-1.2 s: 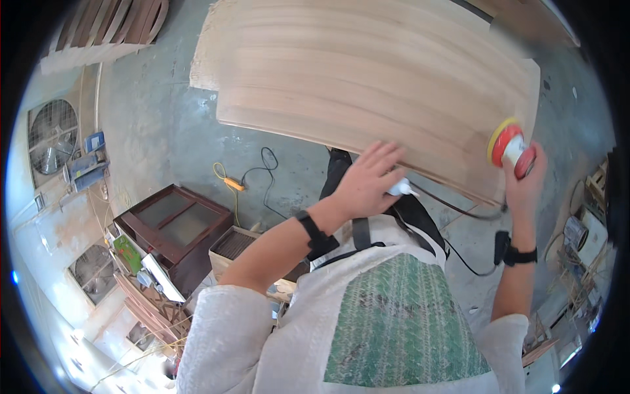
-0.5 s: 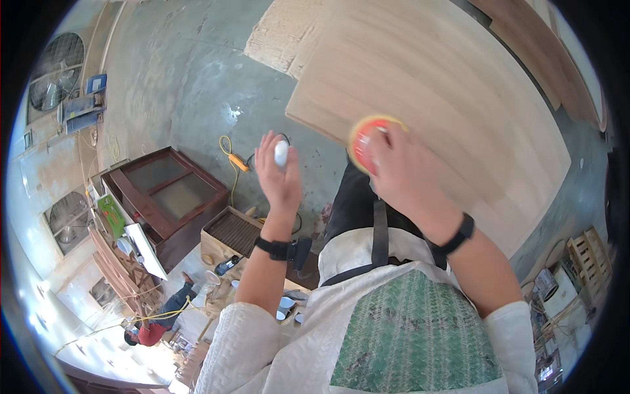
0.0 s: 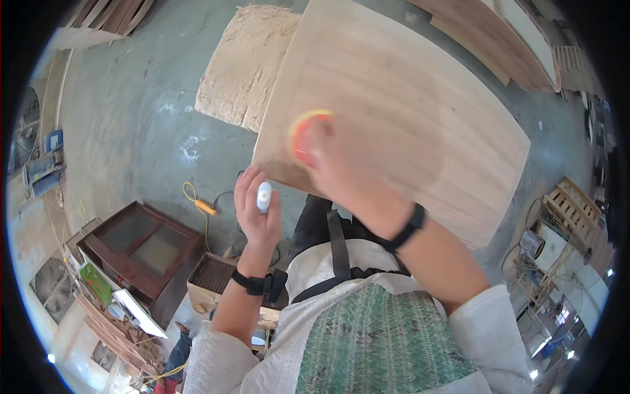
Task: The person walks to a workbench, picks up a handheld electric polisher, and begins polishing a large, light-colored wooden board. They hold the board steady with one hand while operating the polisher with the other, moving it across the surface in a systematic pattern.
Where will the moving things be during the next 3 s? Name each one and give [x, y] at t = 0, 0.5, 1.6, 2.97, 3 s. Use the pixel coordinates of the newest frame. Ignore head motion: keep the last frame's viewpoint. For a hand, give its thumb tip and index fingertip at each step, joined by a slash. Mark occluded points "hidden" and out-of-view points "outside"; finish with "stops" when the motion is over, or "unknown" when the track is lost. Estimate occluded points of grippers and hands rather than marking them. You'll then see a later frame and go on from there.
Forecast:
red and yellow handheld polisher: [312, 139] [504, 207] [465, 142] [384, 74] [403, 85]
small white glue bottle: [264, 196] [321, 153] [325, 118] [321, 111] [325, 112]
left hand: [274, 189]/[263, 173] [330, 152]/[325, 133] [336, 119]/[325, 102] [333, 108]/[321, 94] [335, 110]/[323, 94]
right hand: [315, 152]/[318, 133] [506, 200]/[516, 207] [461, 148]/[480, 132] [388, 81]/[395, 66] [405, 90]/[415, 74]

